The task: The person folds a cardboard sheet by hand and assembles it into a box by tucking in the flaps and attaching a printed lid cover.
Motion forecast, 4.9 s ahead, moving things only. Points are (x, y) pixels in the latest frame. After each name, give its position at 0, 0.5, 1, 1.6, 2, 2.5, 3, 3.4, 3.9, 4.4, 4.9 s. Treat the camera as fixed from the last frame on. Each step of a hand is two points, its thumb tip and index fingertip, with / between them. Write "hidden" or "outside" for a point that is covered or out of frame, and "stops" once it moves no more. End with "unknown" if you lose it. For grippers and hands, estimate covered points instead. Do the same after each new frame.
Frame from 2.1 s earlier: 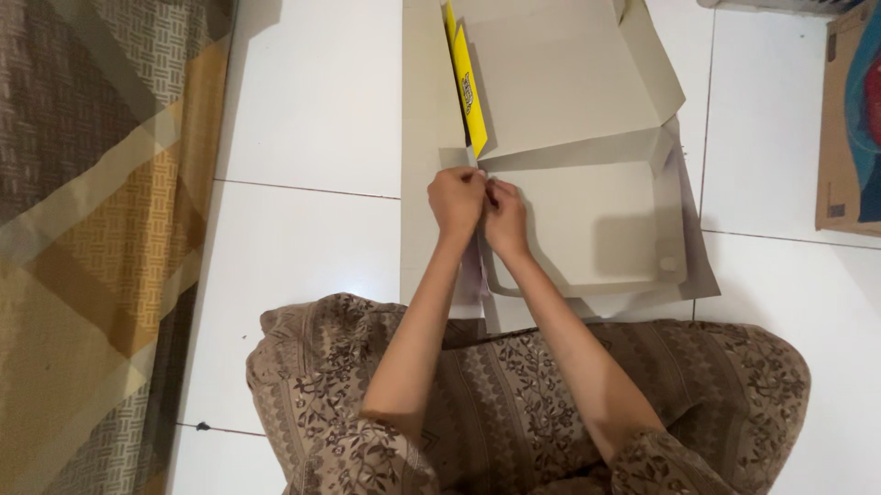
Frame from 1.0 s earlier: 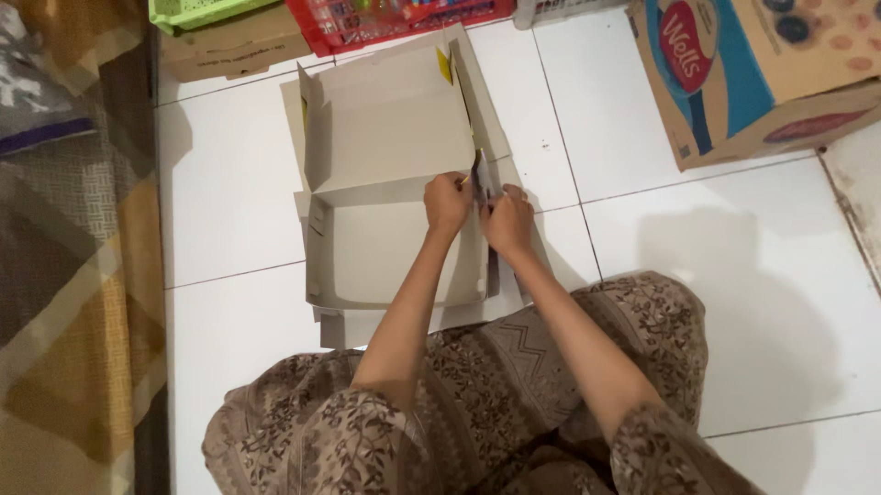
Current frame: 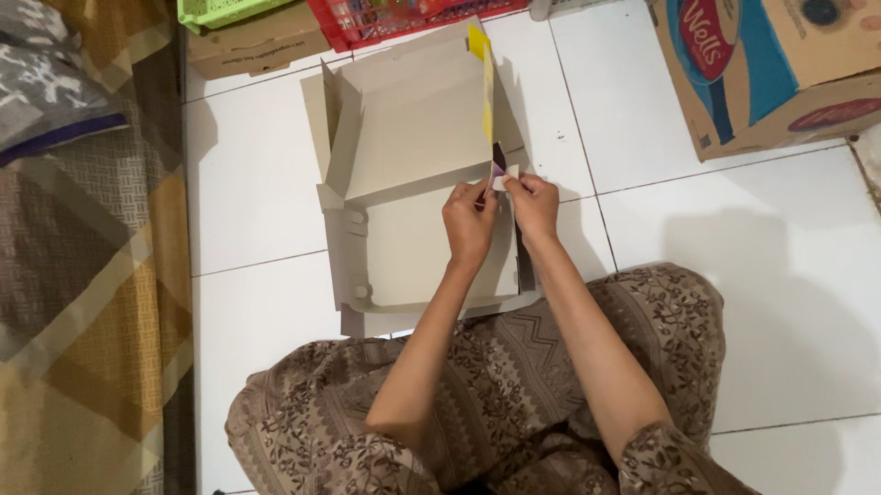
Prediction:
pink donut-print cardboard box: (417, 186) (413, 182) (415, 185) (419, 189) (411, 190) (414, 184) (401, 189) (390, 236) (393, 250) (400, 243) (409, 227)
left hand: (493, 193)/(490, 175) (494, 200)/(491, 179) (500, 205)/(486, 182) (493, 200)/(496, 198) (487, 214)/(486, 211) (466, 139)/(462, 140) (485, 82)/(465, 72) (461, 198)/(458, 187) (471, 206)/(469, 197) (477, 202)/(476, 190) (453, 227)/(440, 212)
right hand: (507, 177)/(506, 186) (503, 187)/(506, 189) (506, 190)/(506, 189) (500, 201)/(502, 201) (503, 197)/(498, 197) (496, 112)/(494, 104) (515, 179)/(519, 166) (503, 187)/(506, 175) (502, 193)/(508, 193) (499, 205)/(495, 189) (519, 164)/(517, 136)

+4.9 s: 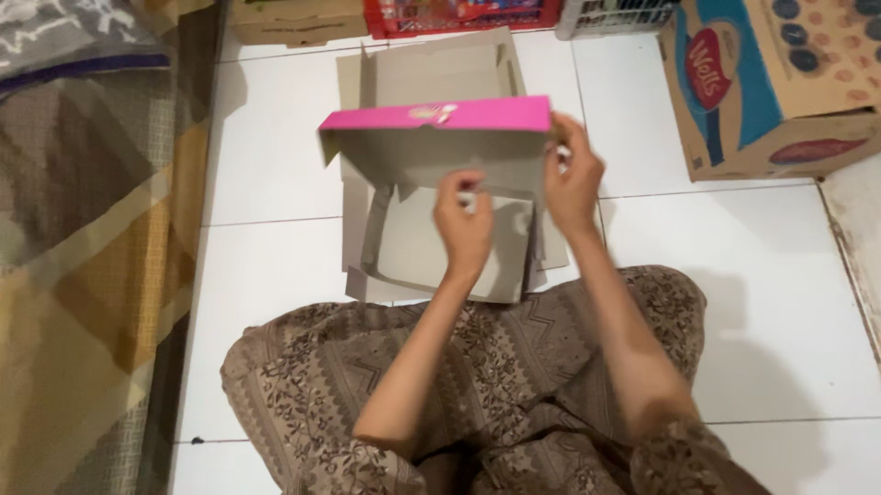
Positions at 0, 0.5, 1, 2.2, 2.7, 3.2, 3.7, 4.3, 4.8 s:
pink donut-print cardboard box: (440, 190) (470, 166) (467, 175) (479, 172) (467, 169) (469, 188) (476, 222) (474, 226) (574, 172)
left hand: (480, 196)/(470, 180) (400, 161)/(359, 124) (401, 175)/(386, 134) (412, 176)/(417, 148) (394, 171)/(374, 121) (358, 174)/(368, 118) (390, 246)/(396, 232) (404, 255)/(403, 254) (473, 194)/(469, 185)
right hand: (548, 143)/(550, 116) (581, 90)/(587, 78) (398, 149)/(404, 145) (424, 166)/(426, 143) (459, 184)/(456, 170) (562, 171)/(563, 170) (572, 220)/(562, 196) (542, 223)/(539, 217) (661, 214)/(673, 192)

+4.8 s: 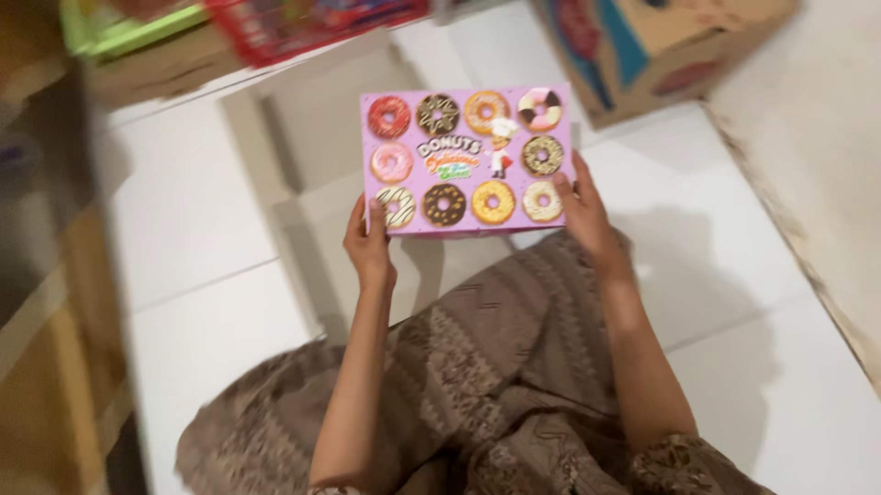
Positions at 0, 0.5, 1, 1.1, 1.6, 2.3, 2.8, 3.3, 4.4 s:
pink donut-print cardboard box: (465, 159) (721, 190) (717, 171) (723, 169) (704, 157) stops
pink donut-print cardboard box: (344, 186) (344, 186) (344, 186) (344, 186) (344, 186) (377, 165) (373, 169) (381, 173) (411, 186)
flat grey cardboard sheet: (248, 151) (248, 151) (248, 151) (248, 151) (248, 151) (259, 151) (253, 148) (270, 128) (284, 132)
left hand: (377, 203)/(374, 193) (636, 161)/(607, 146) (658, 182)/(631, 148) (659, 182)/(633, 148) (460, 204)/(449, 180) (321, 271)/(294, 259) (316, 261)/(305, 242) (316, 233)/(278, 202) (332, 253)/(320, 236)
right hand: (560, 177)/(568, 152) (767, 261)/(776, 261) (733, 235)/(740, 240) (736, 235)/(746, 241) (647, 198)/(686, 185) (481, 219)/(502, 213) (474, 231)/(494, 208) (467, 265)/(497, 254) (501, 263)/(529, 257)

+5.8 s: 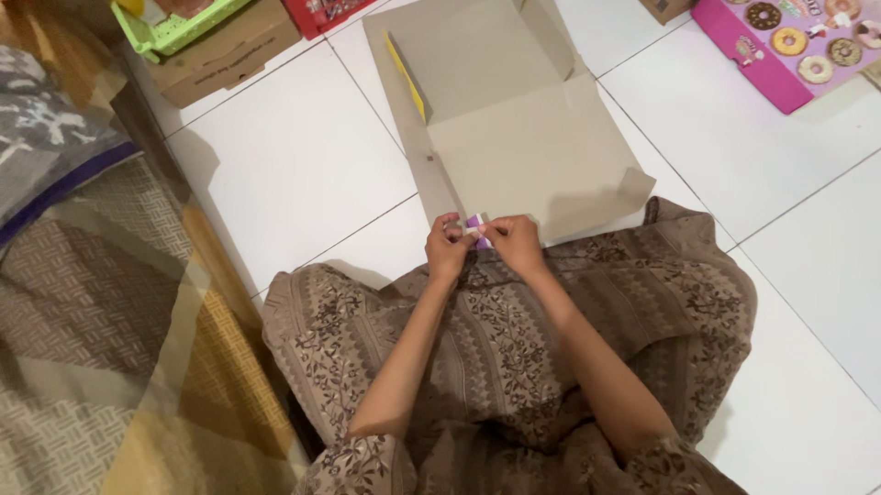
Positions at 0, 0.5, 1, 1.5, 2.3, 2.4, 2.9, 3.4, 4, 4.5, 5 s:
pink donut-print cardboard box: (512, 121) (510, 120) (527, 121) (521, 117) (499, 141) (498, 142) (497, 143) (500, 147) (493, 145) (501, 143) (500, 152)
left hand: (476, 233)/(457, 219) (474, 236)/(456, 217) (468, 234)/(469, 225) (464, 228)/(458, 221) (406, 219)/(403, 196) (424, 220)/(411, 190) (529, 229)/(514, 240) (540, 232)/(524, 240) (543, 248)/(542, 246) (585, 154)/(575, 156) (560, 151)/(562, 146)
right hand: (485, 229)/(487, 229) (485, 233)/(482, 226) (477, 240)/(477, 228) (470, 249)/(468, 238) (571, 228)/(571, 239) (557, 237)/(554, 245) (545, 238)/(542, 246) (538, 238)/(535, 250) (555, 244)/(552, 247) (580, 181)/(580, 177) (589, 174)/(587, 185)

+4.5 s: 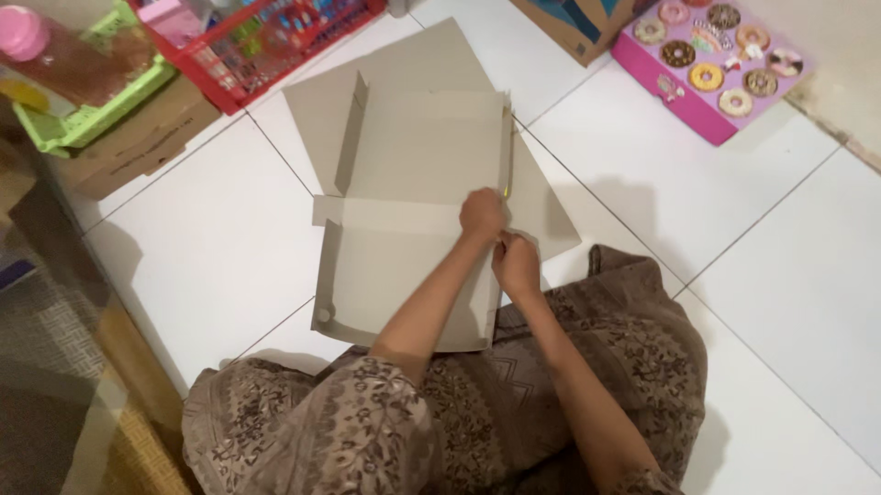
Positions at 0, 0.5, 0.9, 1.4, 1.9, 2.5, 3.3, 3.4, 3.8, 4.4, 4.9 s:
pink donut-print cardboard box: (413, 213) (413, 223) (416, 225) (415, 231) (423, 247) (429, 242) (444, 239) (442, 241) (441, 243) (448, 241) (450, 232)
left hand: (504, 209)/(496, 212) (477, 211)/(479, 205) (487, 234)/(489, 229) (494, 249)/(495, 233) (473, 274)/(468, 252) (353, 296)/(351, 295) (361, 276)/(356, 274) (362, 275)/(357, 273) (366, 274)/(348, 275) (367, 274)/(371, 270) (368, 277)/(372, 267)
right hand: (497, 243)/(499, 238) (507, 234)/(509, 244) (503, 227)/(504, 241) (500, 232)/(501, 237) (508, 232)/(509, 233) (330, 284)/(343, 263) (375, 274)/(373, 273) (373, 275)/(370, 273) (379, 273)/(375, 271) (373, 278)/(373, 267) (377, 284)/(378, 283)

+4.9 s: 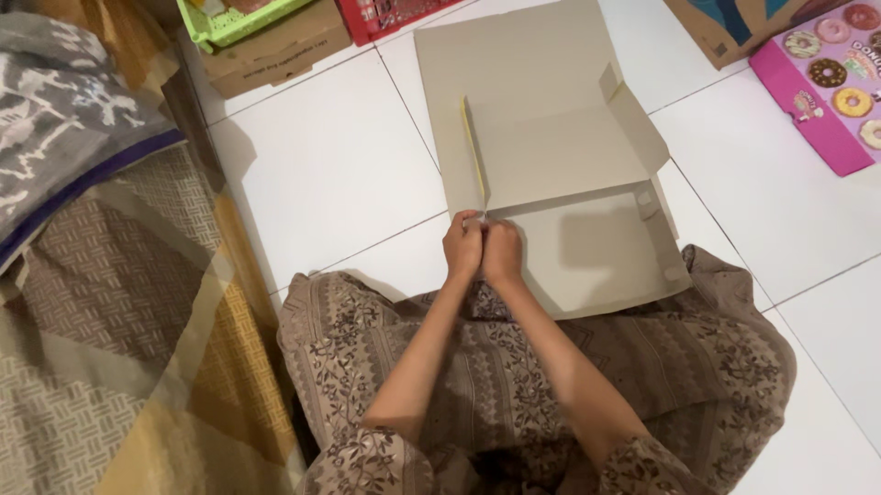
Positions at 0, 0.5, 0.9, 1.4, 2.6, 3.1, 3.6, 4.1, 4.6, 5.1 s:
pink donut-print cardboard box: (567, 199) (571, 201) (573, 204) (567, 214) (588, 199) (630, 203) (643, 228) (666, 234) (578, 194) (573, 161)
left hand: (474, 222)/(476, 216) (487, 148)/(478, 151) (473, 217)/(470, 221) (488, 236)/(480, 242) (498, 100)/(503, 72) (527, 137)/(514, 113) (582, 163)/(576, 145) (589, 186)/(597, 157) (480, 90)/(520, 59) (678, 148)/(669, 129)
right hand: (484, 230)/(483, 230) (491, 231)/(493, 233) (496, 228)/(494, 232) (496, 244)/(490, 242) (533, 70)/(543, 70) (568, 137)/(570, 133) (593, 177)/(598, 160) (597, 178)/(602, 163) (698, 185)/(764, 180) (704, 178)/(712, 170)

